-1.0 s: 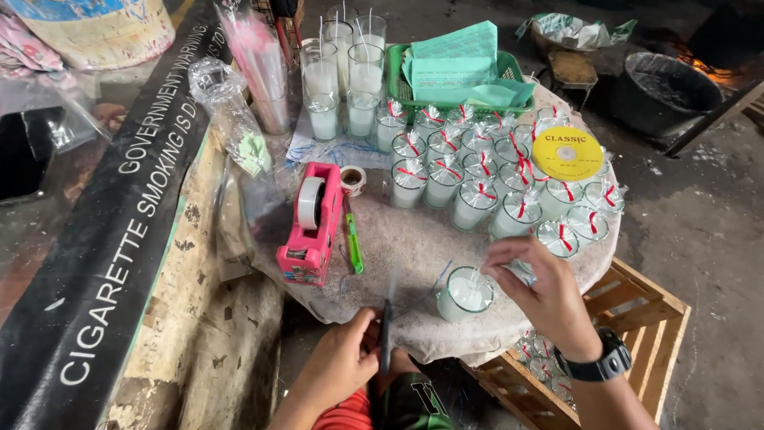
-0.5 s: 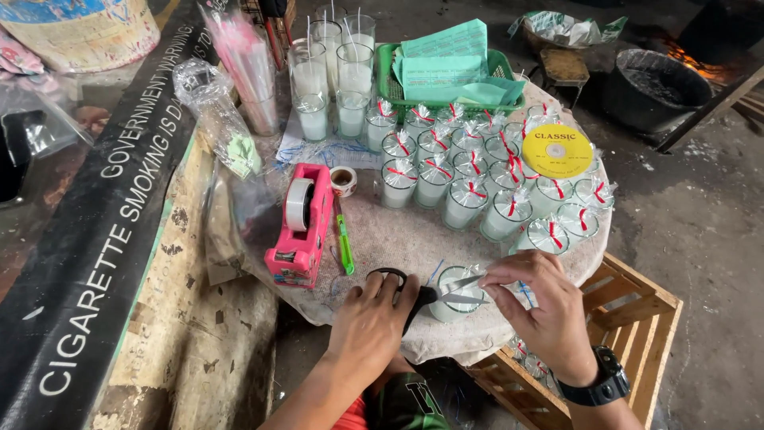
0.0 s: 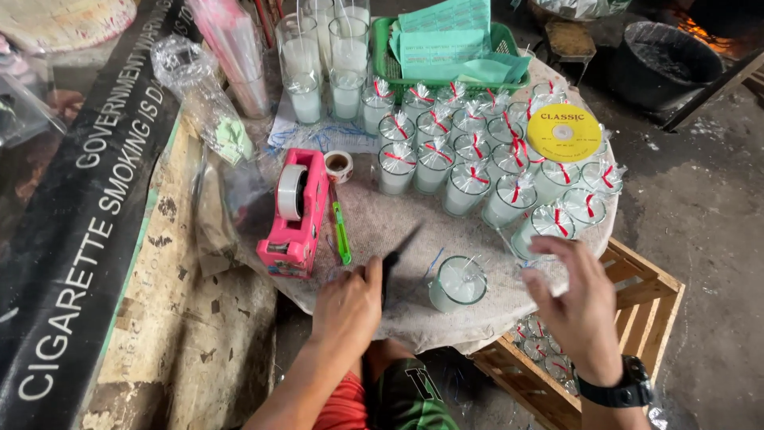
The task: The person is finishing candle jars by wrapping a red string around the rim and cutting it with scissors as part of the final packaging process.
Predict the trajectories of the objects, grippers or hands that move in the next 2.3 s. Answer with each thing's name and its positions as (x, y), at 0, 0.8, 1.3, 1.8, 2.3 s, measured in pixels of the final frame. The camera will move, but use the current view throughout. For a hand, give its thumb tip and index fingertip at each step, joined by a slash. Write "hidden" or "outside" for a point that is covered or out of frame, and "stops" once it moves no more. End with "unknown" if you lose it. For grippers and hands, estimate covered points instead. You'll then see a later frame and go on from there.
black-handled scissors: (392, 259) (400, 273) (402, 256) stops
glass jar with white candle: (457, 284) (492, 292) (470, 285) (471, 296) (471, 289)
left hand: (365, 284)/(374, 263) (377, 296)/(383, 284) (401, 285)/(404, 276) (439, 329)/(432, 282) (446, 335)/(433, 296)
right hand: (522, 276)/(532, 249) (518, 306)/(494, 261) (481, 305)/(521, 276) (477, 320)/(501, 290) (461, 317)/(490, 266)

